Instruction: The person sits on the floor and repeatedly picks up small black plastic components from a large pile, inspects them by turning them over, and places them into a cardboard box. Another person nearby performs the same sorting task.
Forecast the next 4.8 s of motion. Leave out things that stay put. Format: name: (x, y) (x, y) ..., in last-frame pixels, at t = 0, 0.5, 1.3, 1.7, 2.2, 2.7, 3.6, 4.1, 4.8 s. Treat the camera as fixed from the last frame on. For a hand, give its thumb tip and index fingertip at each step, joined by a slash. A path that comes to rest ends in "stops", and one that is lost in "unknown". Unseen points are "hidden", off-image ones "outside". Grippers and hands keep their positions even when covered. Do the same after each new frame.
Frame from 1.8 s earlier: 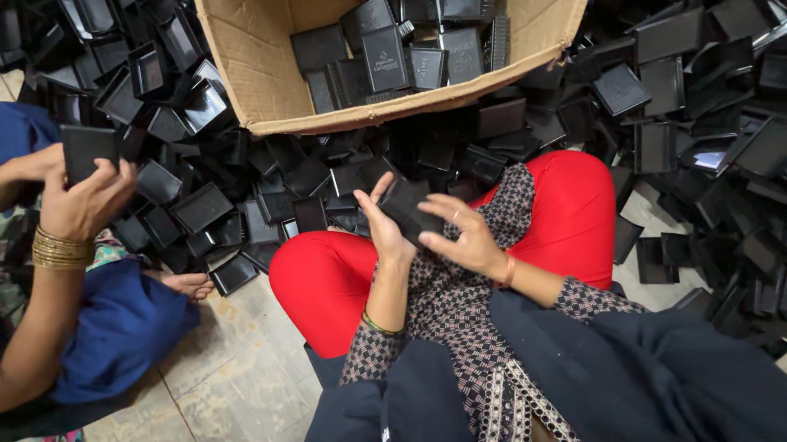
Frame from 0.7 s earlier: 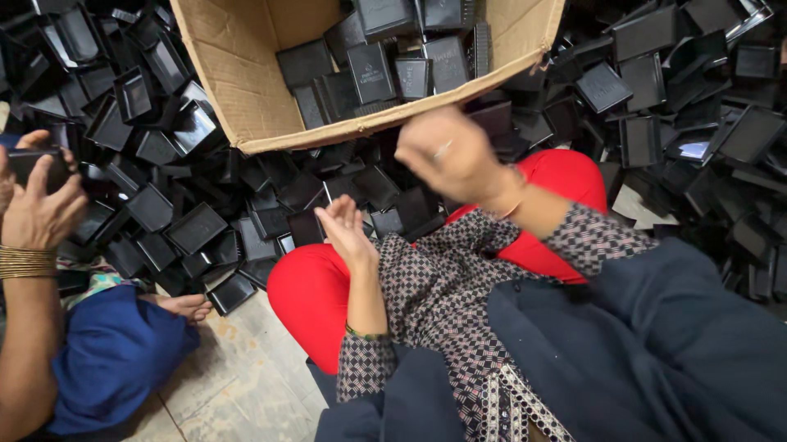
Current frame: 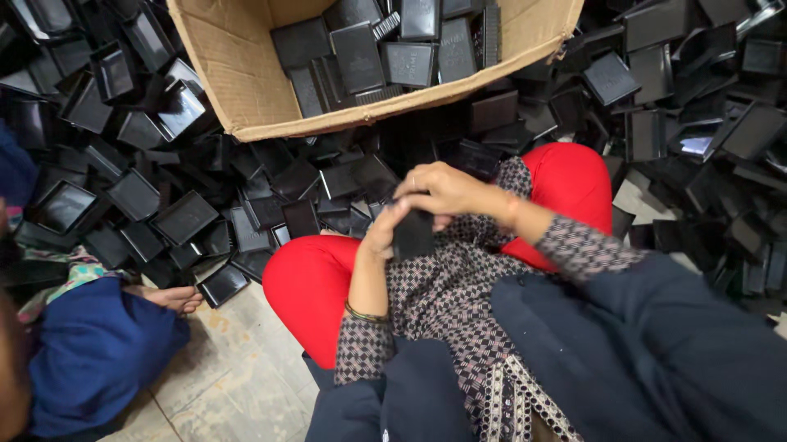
black plastic case: (413, 231) (368, 210) (392, 211) (380, 229) (340, 141) (294, 38) stops
black plastic case: hidden hidden hidden hidden hidden (381, 208) (391, 206) (384, 200) (361, 109)
left hand: (395, 196)/(409, 179) (320, 190)/(354, 169) (342, 189)/(377, 173) (315, 218)/(360, 209) (301, 198)/(324, 183) (367, 183)/(354, 174) (336, 186)/(372, 168) (384, 191)/(371, 164) (322, 181)/(342, 175)
right hand: (410, 198)/(403, 190) (400, 199)/(403, 163) (398, 235)/(391, 197) (414, 245)/(398, 209) (354, 198)/(362, 174) (416, 148)/(422, 130) (397, 220)/(398, 189) (402, 207)/(395, 196) (403, 161)/(389, 142)

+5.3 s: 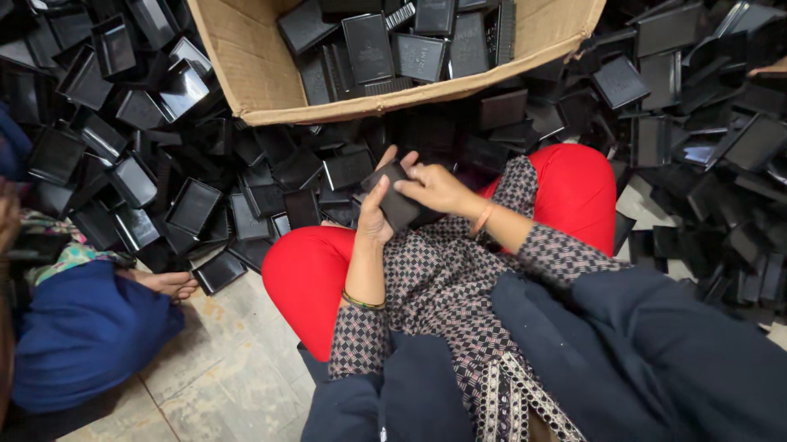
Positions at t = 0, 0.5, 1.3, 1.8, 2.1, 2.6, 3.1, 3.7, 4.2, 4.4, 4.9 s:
black plastic case: (396, 199) (364, 204) (390, 200) (387, 213) (455, 42) hidden hidden hidden hidden hidden hidden
black plastic case: hidden hidden hidden hidden hidden hidden (374, 197) (394, 213) (398, 197) (397, 190) (416, 158)
black plastic case lid: hidden hidden hidden hidden hidden hidden hidden (404, 169) (400, 194) (399, 187) (416, 154)
left hand: (378, 174)/(386, 150) (318, 173)/(336, 174) (335, 168)/(377, 158) (337, 186)/(371, 195) (309, 185)/(342, 172) (367, 168)/(376, 168) (358, 178)/(356, 162) (400, 175)/(399, 176) (345, 172)/(380, 156) (394, 176)/(382, 154) (318, 199)/(341, 158)
right hand: (397, 177)/(403, 178) (396, 205)/(395, 180) (397, 207)/(394, 178) (404, 237)/(399, 205) (461, 94)/(485, 61) (427, 168)/(424, 163) (444, 151)/(447, 123) (418, 193)/(432, 154) (405, 217)/(404, 185) (407, 210)/(407, 177) (443, 153)/(446, 122)

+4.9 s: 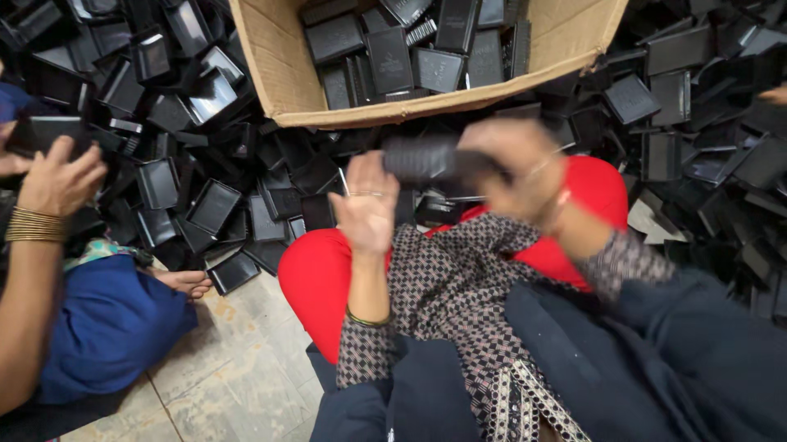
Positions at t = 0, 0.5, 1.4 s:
black plastic case half: (358, 178) (355, 180) (403, 207)
left hand: (335, 203)/(358, 165) (316, 192)/(323, 190) (390, 180)/(384, 170)
right hand: (462, 159)/(467, 129) (355, 189)/(336, 152) (497, 155)/(519, 126)

